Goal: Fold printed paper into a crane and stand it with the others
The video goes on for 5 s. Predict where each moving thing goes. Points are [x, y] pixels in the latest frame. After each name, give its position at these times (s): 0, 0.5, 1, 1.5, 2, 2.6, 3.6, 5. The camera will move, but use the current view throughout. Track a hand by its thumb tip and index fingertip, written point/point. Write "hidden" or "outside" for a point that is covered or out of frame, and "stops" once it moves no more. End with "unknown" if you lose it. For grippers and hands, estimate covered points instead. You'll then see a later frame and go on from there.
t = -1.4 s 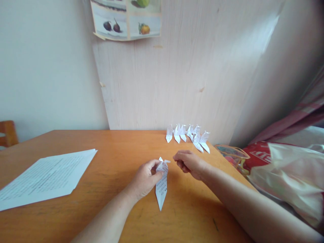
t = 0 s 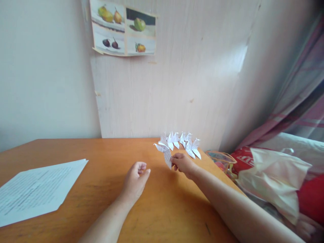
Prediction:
white printed paper crane: [166, 153] [178, 149] stops
left hand: [149, 169]/[146, 166] [152, 171]/[149, 171] [152, 172]/[149, 172] [152, 171]/[149, 173] [151, 171]/[149, 172] [151, 172]/[149, 174] stops
right hand: [171, 161]/[172, 163] [178, 154]/[179, 154] [181, 156]/[181, 155] [176, 158]/[179, 159] [177, 157]/[180, 159] [170, 161]/[172, 163] stops

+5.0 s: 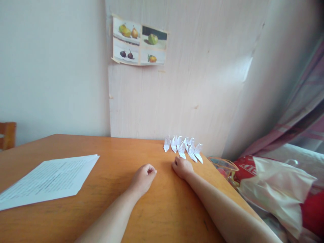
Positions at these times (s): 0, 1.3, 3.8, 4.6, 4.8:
right hand: [174, 162]/[176, 164] [175, 162]/[174, 163] [174, 163]/[176, 166] [178, 164]/[180, 166] [172, 172]/[178, 173]

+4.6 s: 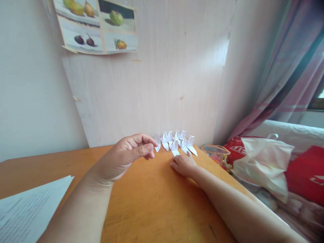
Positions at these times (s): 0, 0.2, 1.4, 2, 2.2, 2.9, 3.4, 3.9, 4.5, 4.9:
white printed paper crane: [175, 148] [173, 155] [167, 177] [167, 178] stops
left hand: [154, 146]/[157, 147] [159, 151]/[157, 151] [170, 162]/[168, 162] [172, 163]/[170, 163] [172, 163]/[171, 164] [173, 161]/[170, 165] stops
right hand: [172, 164]/[175, 164] [167, 176]/[173, 174] [174, 160]/[169, 157] [173, 159]/[169, 158] [173, 159]/[169, 160] [171, 161]/[170, 160] [171, 160]/[171, 161] stops

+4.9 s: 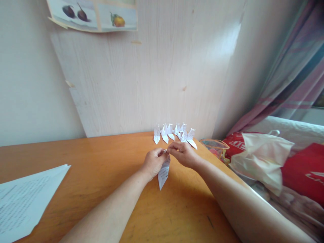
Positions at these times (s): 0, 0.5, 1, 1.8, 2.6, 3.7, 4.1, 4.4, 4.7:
white printed paper crane: [164, 171] [164, 171] [164, 169] [158, 153] [175, 142] [175, 139] stops
left hand: [171, 153]/[168, 158] [171, 154]/[168, 156] [164, 162]/[164, 161] [156, 151]/[156, 149] [159, 154]/[157, 150] [158, 156]/[159, 156] stops
right hand: [170, 150]/[169, 154] [174, 146]/[173, 150] [178, 147]/[180, 151] [167, 162]/[167, 160] [181, 150]/[180, 147] [173, 153]/[176, 153] stops

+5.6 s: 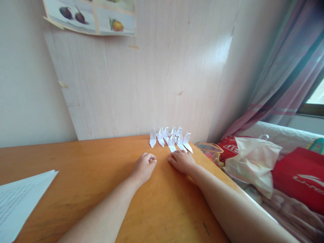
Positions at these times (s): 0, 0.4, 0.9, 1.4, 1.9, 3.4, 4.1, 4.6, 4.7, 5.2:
white printed paper crane: [172, 143] [172, 143] [172, 143] [172, 143] [172, 142] [162, 166] [163, 172] stops
left hand: [154, 161]/[155, 161] [154, 161]/[156, 161] [154, 161]/[156, 161] [154, 161]/[156, 162] [155, 161]/[156, 162] [158, 158]/[158, 155] [163, 160]/[161, 163] stops
right hand: [169, 158]/[173, 159] [170, 158]/[174, 158] [170, 158]/[173, 157] [162, 164]/[164, 164] [169, 158]/[171, 157] [162, 157]/[162, 157] [161, 156]/[163, 157] stops

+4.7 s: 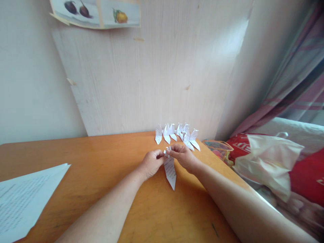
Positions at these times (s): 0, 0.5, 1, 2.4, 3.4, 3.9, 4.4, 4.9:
left hand: [169, 157]/[165, 161] [169, 157]/[166, 161] [169, 158]/[166, 161] [166, 150]/[165, 152] [166, 153]/[168, 154] [168, 160]/[167, 155] [169, 163]/[168, 160] [166, 152]/[166, 153]

